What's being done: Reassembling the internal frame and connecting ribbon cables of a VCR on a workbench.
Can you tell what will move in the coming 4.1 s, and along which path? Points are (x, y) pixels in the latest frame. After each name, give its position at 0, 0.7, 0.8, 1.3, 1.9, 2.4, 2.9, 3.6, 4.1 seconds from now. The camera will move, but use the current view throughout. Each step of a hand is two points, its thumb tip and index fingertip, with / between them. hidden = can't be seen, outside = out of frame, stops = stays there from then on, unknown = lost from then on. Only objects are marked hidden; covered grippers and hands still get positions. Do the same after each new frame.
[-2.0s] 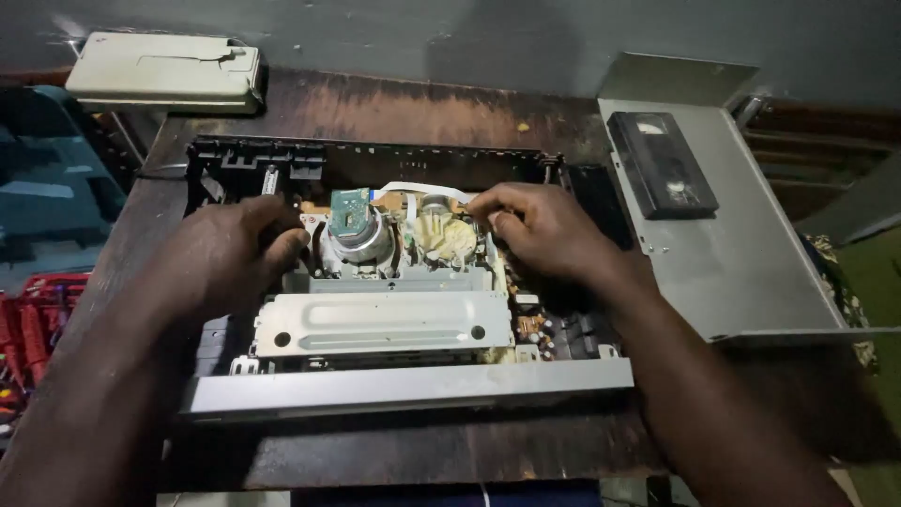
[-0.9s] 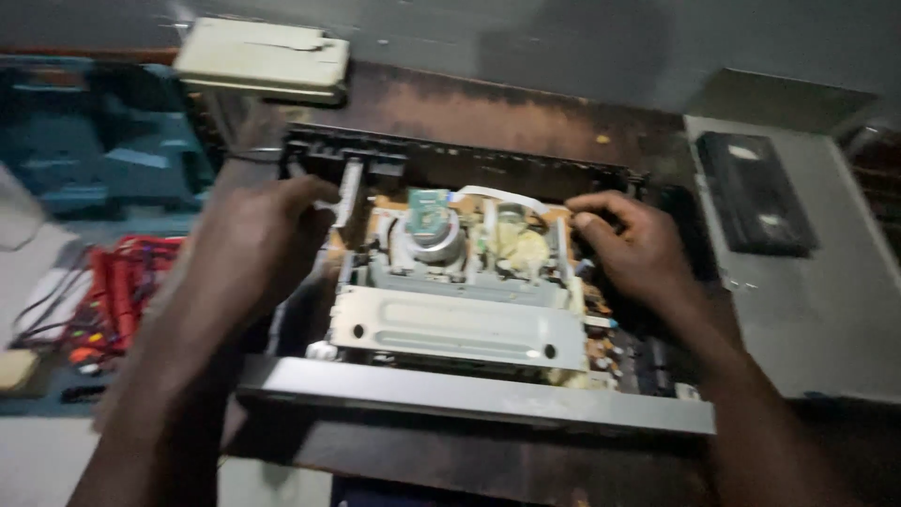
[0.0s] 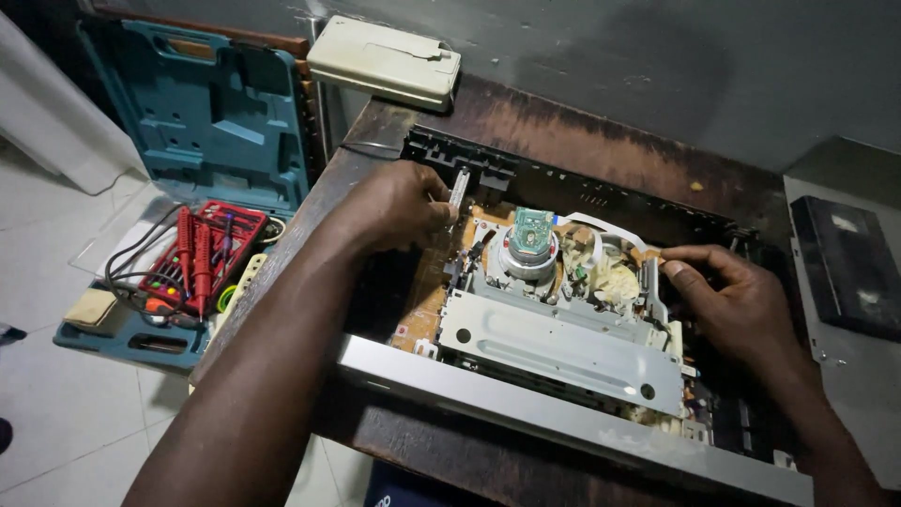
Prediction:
left hand: (450, 215)/(450, 213) (471, 240)/(489, 242) (477, 238)/(486, 242) (477, 245)/(489, 251) (479, 259)/(473, 246) (472, 223)/(459, 242) (474, 227)/(466, 232) (473, 233)/(466, 235) (460, 244)/(459, 237)

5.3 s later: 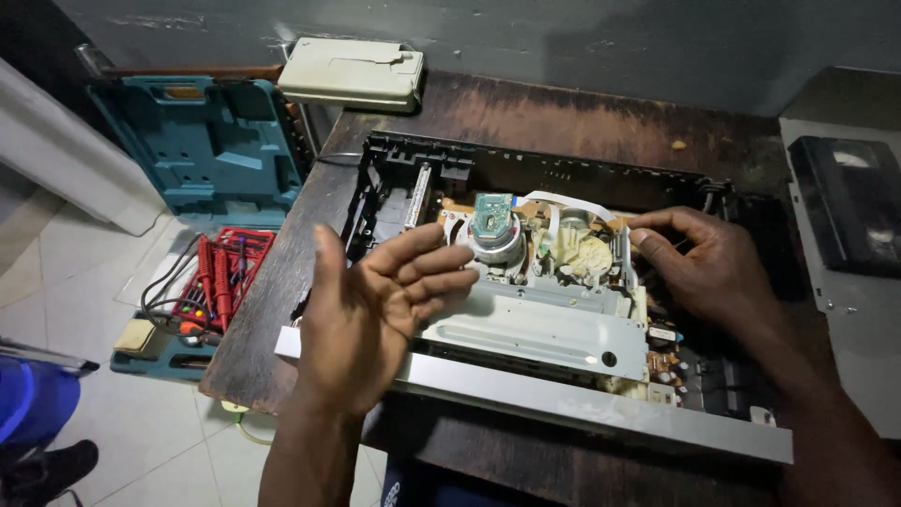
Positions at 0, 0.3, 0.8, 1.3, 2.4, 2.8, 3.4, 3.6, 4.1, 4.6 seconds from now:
left hand: (311, 230)/(443, 237) (408, 254)/(414, 257) (423, 264)/(426, 265) (428, 271)/(426, 267) (571, 355)/(551, 312) (561, 352)/(544, 309) (558, 357)/(543, 316) (550, 362)/(533, 315) (563, 366)/(547, 310) (567, 360)/(551, 319)
right hand: (637, 235)/(624, 228) (641, 236)/(627, 228) (647, 228)/(636, 224) (668, 217)/(655, 209) (667, 219)/(651, 215) (706, 208)/(693, 199) (708, 273)/(695, 266) (691, 274)/(678, 273) (685, 275)/(673, 270) (658, 285)/(647, 263)

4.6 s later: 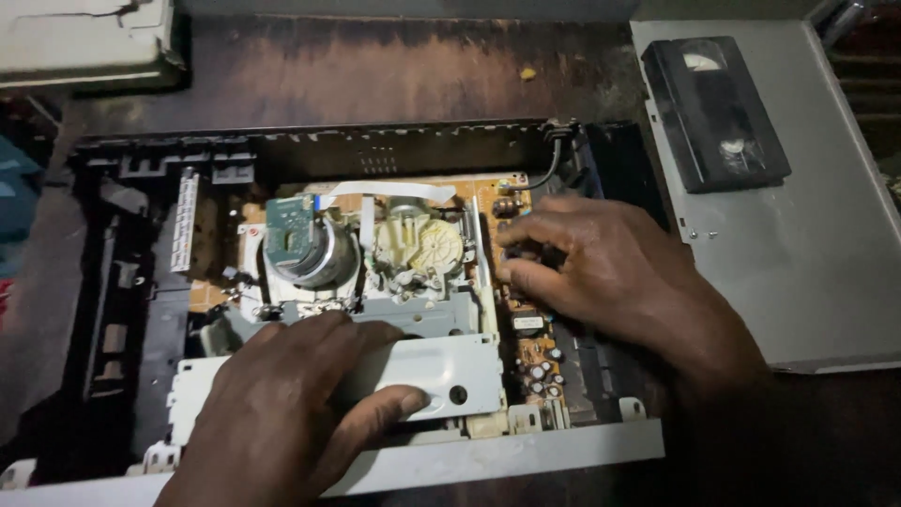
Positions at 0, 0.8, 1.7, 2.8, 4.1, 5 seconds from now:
left hand: (414, 397)/(393, 343) (195, 143)/(203, 131) (216, 188)/(227, 171) (224, 200)/(206, 180) (283, 226)/(284, 203) (269, 216)/(300, 217)
right hand: (510, 269)/(498, 240) (453, 303)/(449, 277) (455, 290)/(447, 274) (460, 293)/(449, 274) (450, 298)/(446, 288) (368, 285)/(305, 201)

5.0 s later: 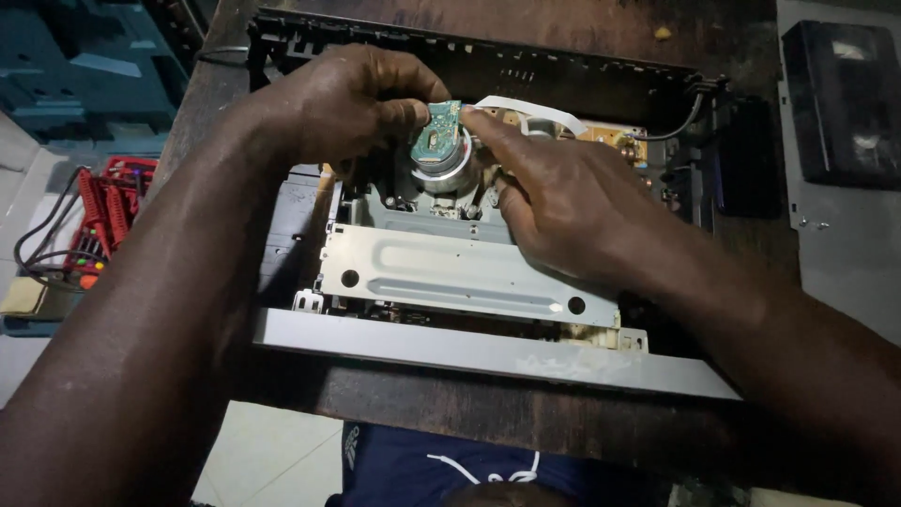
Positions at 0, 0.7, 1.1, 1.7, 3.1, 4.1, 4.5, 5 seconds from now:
left hand: (424, 111)/(445, 119) (427, 114)/(460, 100) (421, 116)/(460, 83) (417, 115)/(417, 75) (421, 116)/(415, 87) (422, 115)/(417, 78) stops

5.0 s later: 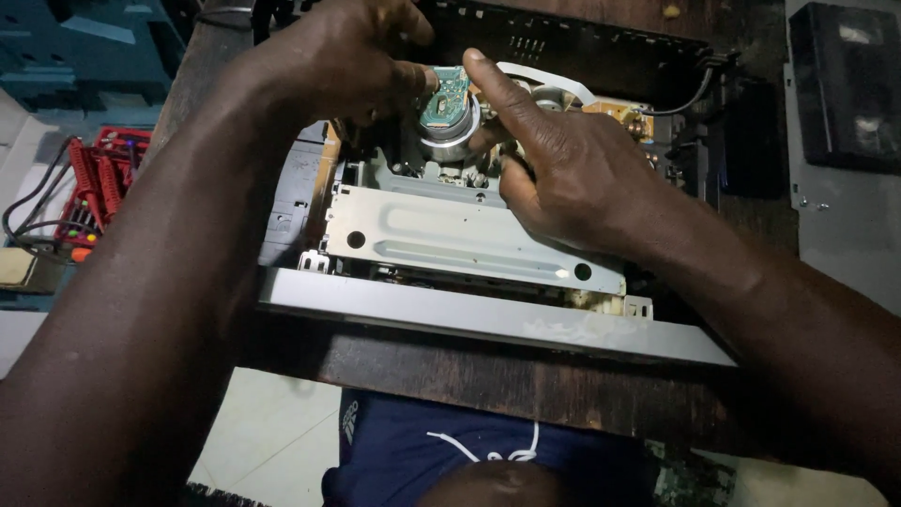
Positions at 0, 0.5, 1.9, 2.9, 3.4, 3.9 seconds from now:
left hand: (426, 82)/(427, 36) (426, 83)/(432, 38) (421, 84)/(404, 71) (421, 78)/(410, 90) (420, 92)/(401, 76) (418, 107)/(402, 90)

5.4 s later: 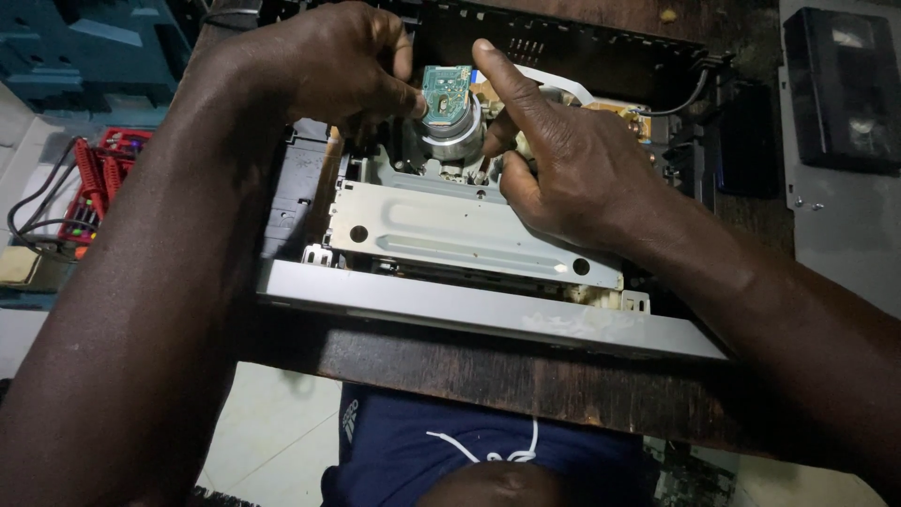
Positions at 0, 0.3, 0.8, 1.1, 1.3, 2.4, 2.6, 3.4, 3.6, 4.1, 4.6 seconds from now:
left hand: (417, 107)/(404, 94) (414, 103)/(405, 99) (414, 107)/(404, 91) (414, 121)/(404, 93) (414, 115)/(403, 89) (420, 95)/(405, 93) (418, 93)/(400, 92) (438, 68)/(401, 105) (439, 71)/(390, 102) stops

